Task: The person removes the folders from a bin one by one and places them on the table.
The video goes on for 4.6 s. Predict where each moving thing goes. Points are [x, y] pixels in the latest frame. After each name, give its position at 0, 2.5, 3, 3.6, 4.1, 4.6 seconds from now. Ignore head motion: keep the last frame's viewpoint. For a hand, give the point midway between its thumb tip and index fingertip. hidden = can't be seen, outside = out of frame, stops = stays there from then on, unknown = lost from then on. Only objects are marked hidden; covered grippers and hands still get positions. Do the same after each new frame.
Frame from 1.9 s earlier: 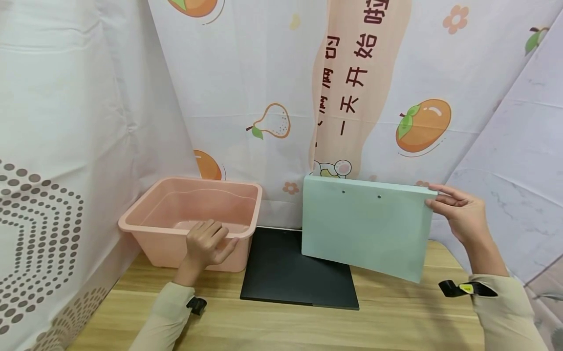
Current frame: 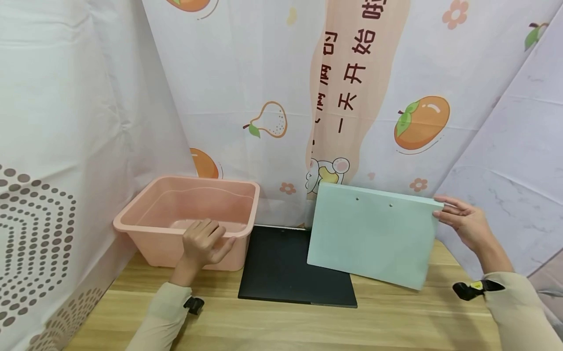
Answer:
mint green folder: [373, 235] hidden [412, 268] stops

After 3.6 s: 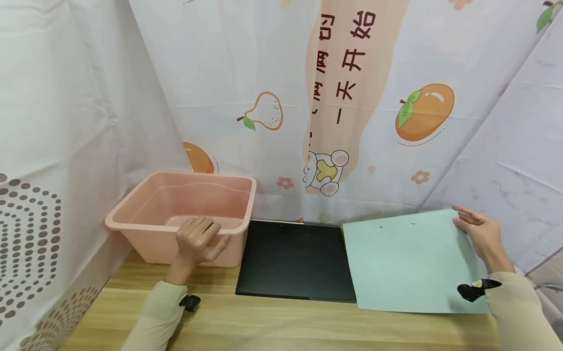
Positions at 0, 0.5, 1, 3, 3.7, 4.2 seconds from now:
right hand: [454, 213] [453, 211] [453, 211] [439, 218] [440, 218] [440, 213]

